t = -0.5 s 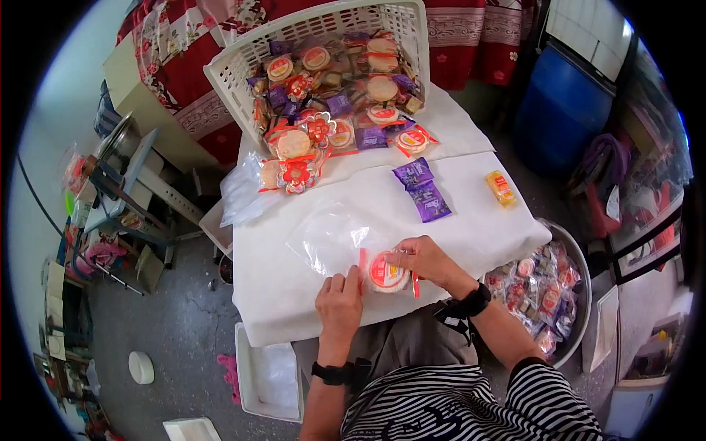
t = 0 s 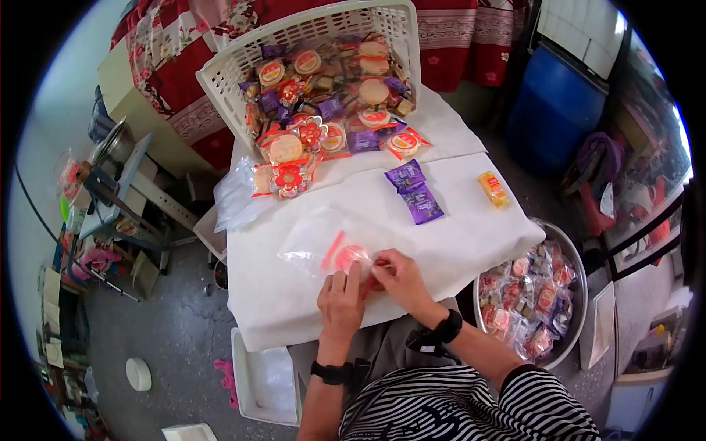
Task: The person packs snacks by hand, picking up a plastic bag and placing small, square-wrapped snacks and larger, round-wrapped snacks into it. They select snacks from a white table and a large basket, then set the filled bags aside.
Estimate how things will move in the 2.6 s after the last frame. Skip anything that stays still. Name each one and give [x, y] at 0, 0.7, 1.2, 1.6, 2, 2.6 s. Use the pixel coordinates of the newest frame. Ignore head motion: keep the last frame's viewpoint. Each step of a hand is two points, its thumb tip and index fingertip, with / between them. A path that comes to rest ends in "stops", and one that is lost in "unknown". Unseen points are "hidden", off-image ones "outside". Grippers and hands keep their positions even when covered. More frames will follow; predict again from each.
round cracker in red-edged clear wrapper: [352, 261] [315, 241] [310, 238] stops
round cracker in red-edged clear wrapper: [332, 138] [332, 138] [332, 138] [333, 139] [350, 158] [396, 275]
left hand: [355, 278]/[355, 258] [345, 279]/[345, 261] [336, 277]/[331, 259] [339, 277]/[329, 257] [339, 277]/[331, 259] [339, 280]/[335, 267]
right hand: [373, 266]/[374, 255] [344, 292]/[338, 272] [353, 199]/[356, 205] [328, 130]/[347, 113] [355, 154]/[366, 146] [409, 274]/[409, 265]

